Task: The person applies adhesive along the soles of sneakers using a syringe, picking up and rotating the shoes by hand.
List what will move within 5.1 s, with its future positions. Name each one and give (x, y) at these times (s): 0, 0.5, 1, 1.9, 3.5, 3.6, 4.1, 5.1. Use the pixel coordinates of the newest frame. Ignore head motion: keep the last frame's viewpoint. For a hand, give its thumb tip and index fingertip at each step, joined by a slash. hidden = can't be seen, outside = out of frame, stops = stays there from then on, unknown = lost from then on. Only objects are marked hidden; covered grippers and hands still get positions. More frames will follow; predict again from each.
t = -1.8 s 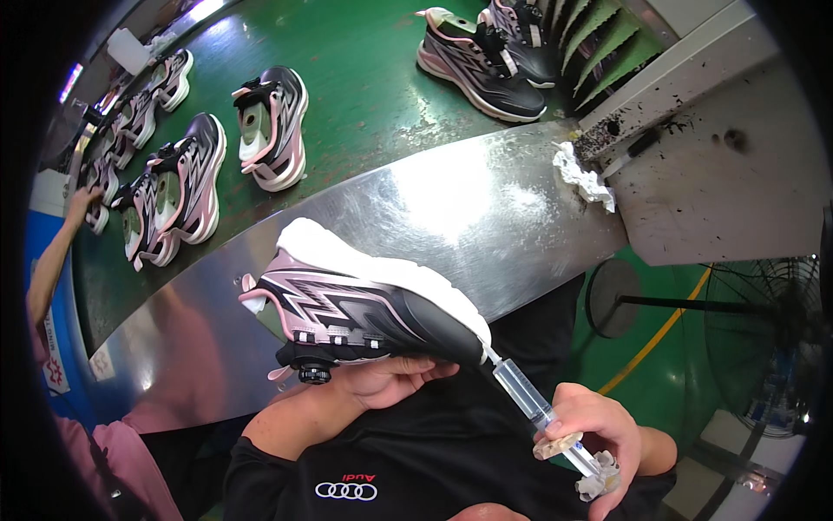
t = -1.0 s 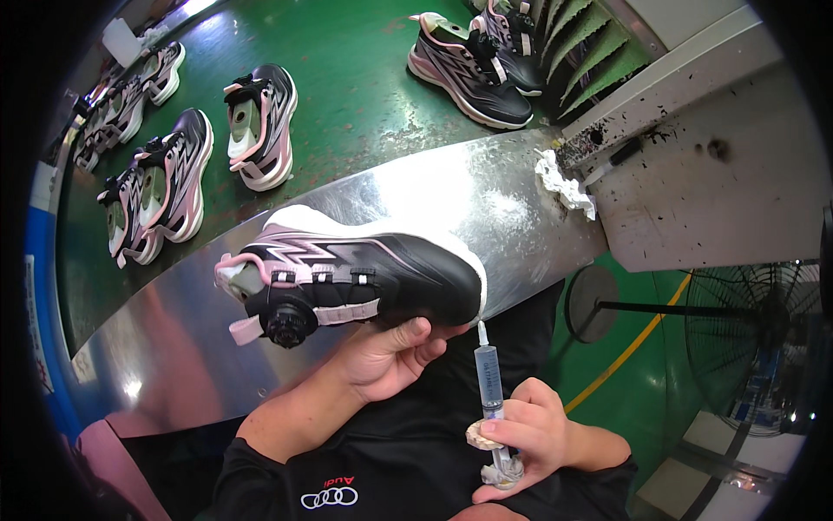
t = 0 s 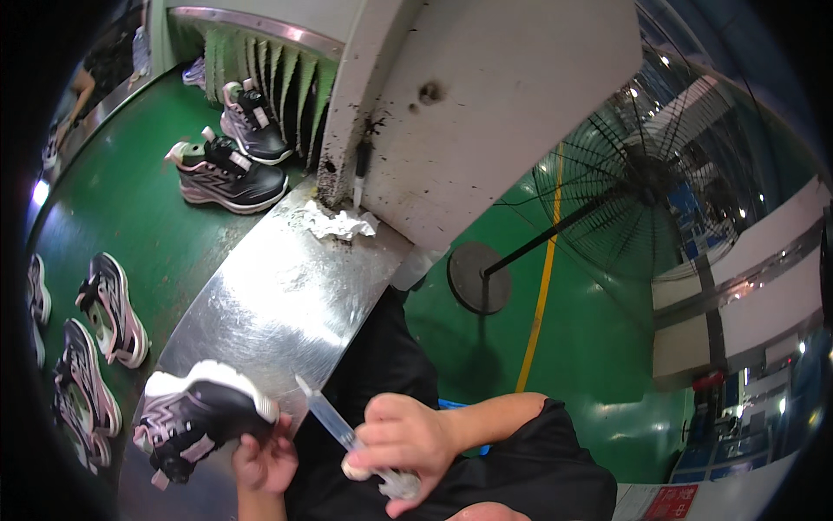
clear glue syringe: (349, 436) (337, 352) (322, 344) (323, 345) (318, 309) (320, 310) (302, 341) (242, 396)
black and pink sneaker: (202, 417) (217, 454) (223, 466) (217, 470) (272, 415) (273, 415) (234, 448) (187, 451)
left hand: (238, 434)/(260, 401) outside/(243, 495) outside/(242, 498) outside/(231, 507) (335, 441)/(349, 423) (336, 442)/(351, 425) (289, 510)/(278, 464) (189, 467)/(146, 438)
right hand: (391, 505)/(351, 457) (362, 420)/(329, 344) (356, 421)/(322, 341) (349, 420)/(321, 337) (335, 362)/(333, 289) (335, 365)/(332, 290) (323, 404)/(308, 319) (280, 479)/(236, 391)

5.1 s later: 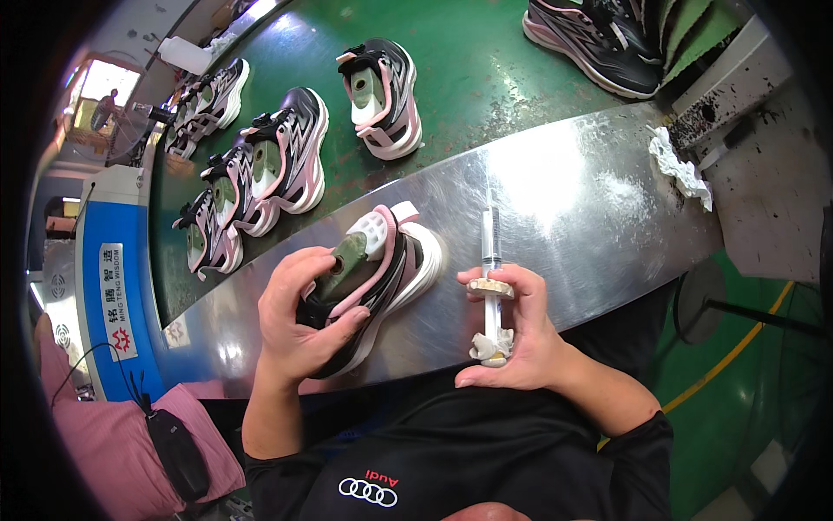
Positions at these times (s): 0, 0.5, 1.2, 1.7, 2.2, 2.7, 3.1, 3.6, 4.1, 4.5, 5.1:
clear glue syringe: (491, 280) (457, 262) (612, 256) (629, 274) (597, 228) (589, 244) (588, 229) (591, 234) (623, 258) (646, 260) (647, 268)
black and pink sneaker: (367, 289) (357, 283) (365, 302) (370, 305) (487, 55) (538, 37) stops
black and pink sneaker: (383, 99) (383, 99) (383, 99) (383, 99) (383, 99) (383, 99) (383, 99) (400, 128) (444, 211) (447, 206) (418, 269)
left hand: (360, 311)/(328, 260) (342, 302)/(309, 248) (300, 359)/(248, 306) (304, 357)/(325, 342) (480, 120)/(489, 119) (401, 112)/(428, 123) (388, 115)/(410, 120) (363, 147)/(379, 164) (364, 203)/(368, 208) (399, 138)/(391, 154) (353, 236)/(369, 174)
right hand: (456, 381)/(491, 272) (427, 376)/(455, 265) (572, 348)/(612, 244) (592, 344)/(624, 252) (563, 288)/(601, 207) (557, 274)/(583, 204) (555, 256)/(584, 191) (560, 265)/(594, 199) (594, 301)/(625, 224) (636, 310)/(652, 227) (685, 369)/(643, 241)

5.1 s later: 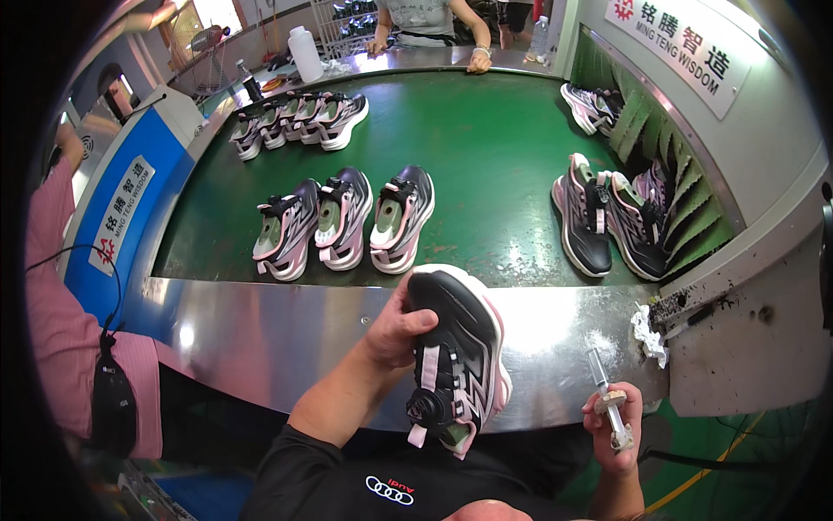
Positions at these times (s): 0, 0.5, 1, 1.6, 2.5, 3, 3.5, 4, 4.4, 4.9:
clear glue syringe: (608, 397) (606, 392) (578, 392) (569, 387) (563, 387) (553, 393) (539, 400) (530, 427) (527, 442) (531, 442)
black and pink sneaker: (456, 358) (458, 366) (466, 379) (463, 378) (458, 377) (446, 359) (439, 351) (438, 345) (435, 347) (426, 352)
left hand: (434, 318)/(452, 279) (437, 340)/(449, 285) (446, 371)/(461, 308) unknown
right hand: (624, 460)/(608, 382) (668, 462)/(604, 375) (684, 444)/(593, 379) (688, 422)/(573, 377) (667, 446)/(572, 377) (627, 468)/(555, 382) (602, 473)/(537, 391) (585, 499)/(527, 423) (578, 510)/(524, 440) (577, 502)/(527, 437)

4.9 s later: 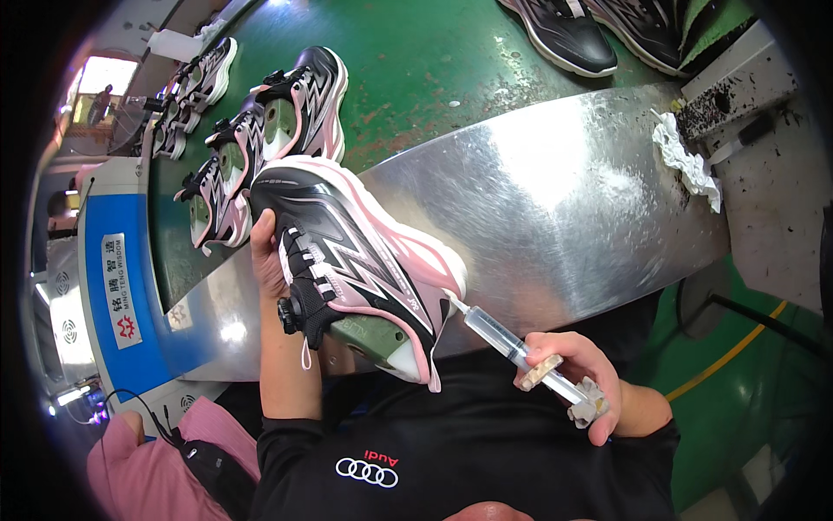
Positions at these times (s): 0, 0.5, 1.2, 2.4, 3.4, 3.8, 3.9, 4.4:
clear glue syringe: (528, 361) (508, 348) (475, 359) (500, 428) (554, 459) (534, 435) (531, 433) (522, 427)
black and pink sneaker: (358, 267) (349, 283) (358, 303) (365, 329) (410, 297) (399, 280) (396, 279) (387, 284)
left hand: (262, 212)/(300, 176) (258, 268)/(272, 244) (285, 345)/(291, 322) (399, 413)/(435, 353) (487, 346)/(514, 306) (479, 339)/(513, 303) (477, 337)/(510, 304) (470, 338)/(507, 304)
right hand: (601, 452)/(524, 353) (559, 448)/(503, 343) (501, 453)/(466, 351) outside/(491, 417) outside/(526, 491) (487, 496)/(503, 460) (487, 486)/(499, 454) (487, 474)/(491, 450)

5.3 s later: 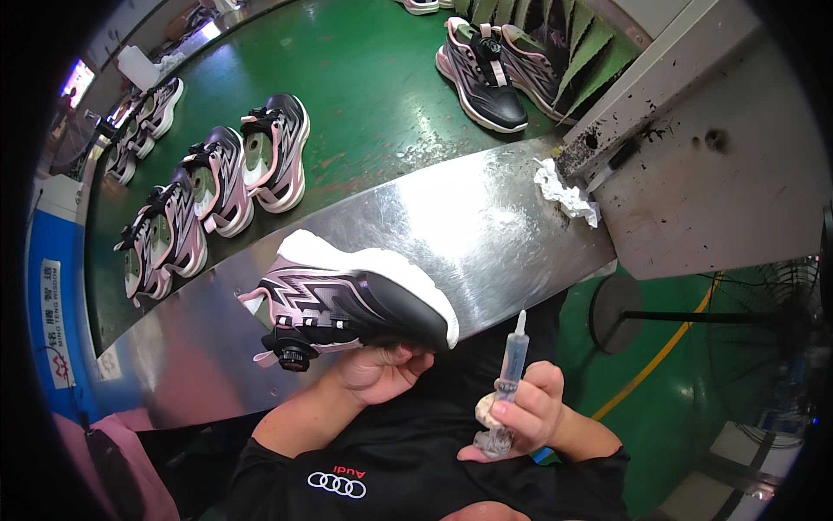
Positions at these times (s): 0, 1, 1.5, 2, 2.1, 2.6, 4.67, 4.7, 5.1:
clear glue syringe: (506, 384) (518, 277) (518, 281) (500, 256) (499, 249) (498, 244) (520, 259) (521, 258) (433, 260)
black and pink sneaker: (351, 300) (282, 329) (279, 330) (314, 274) (333, 192) (451, 76) stops
black and pink sneaker: (276, 151) (276, 151) (276, 151) (276, 151) (276, 151) hidden (326, 276) (324, 278) (312, 295)
left hand: (398, 353)/(421, 309) (218, 395)/(217, 364) (220, 401)/(215, 366) (268, 364)/(283, 319) (290, 251)/(312, 233) (267, 220)/(256, 198) (292, 255)/(295, 199) (293, 260)/(292, 201) (322, 296)/(302, 221)
right hand: (464, 447)/(493, 410) (497, 346)/(517, 267) (500, 352)/(521, 270) (473, 314)/(498, 243) (471, 306)/(496, 237) (458, 293)/(482, 232) (617, 332)/(507, 243) (627, 329)/(504, 242) (613, 287)/(434, 237)

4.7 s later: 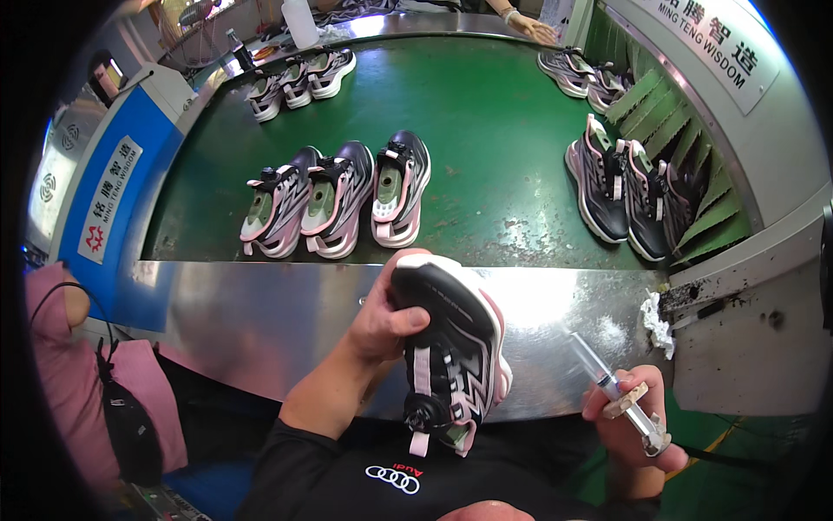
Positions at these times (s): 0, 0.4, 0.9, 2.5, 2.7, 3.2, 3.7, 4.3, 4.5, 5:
clear glue syringe: (620, 395) (574, 388) (563, 387) (532, 402) (525, 415) (525, 438) (523, 437) (505, 425) (497, 425) (484, 432)
black and pink sneaker: (450, 352) (444, 370) hidden (439, 326) (438, 326) (439, 328) (434, 334) (372, 347) (367, 348) (370, 363)
left hand: (424, 321)/(435, 259) (439, 365)/(445, 288) unknown
right hand: (671, 471)/(611, 376) (686, 447)/(588, 375) (674, 450)/(574, 373) (593, 476)/(527, 395) (587, 490)/(524, 412) (576, 506)/(523, 435) (570, 502)/(524, 436) (519, 498)/(505, 423) (507, 498)/(500, 422) (488, 503)/(486, 430)

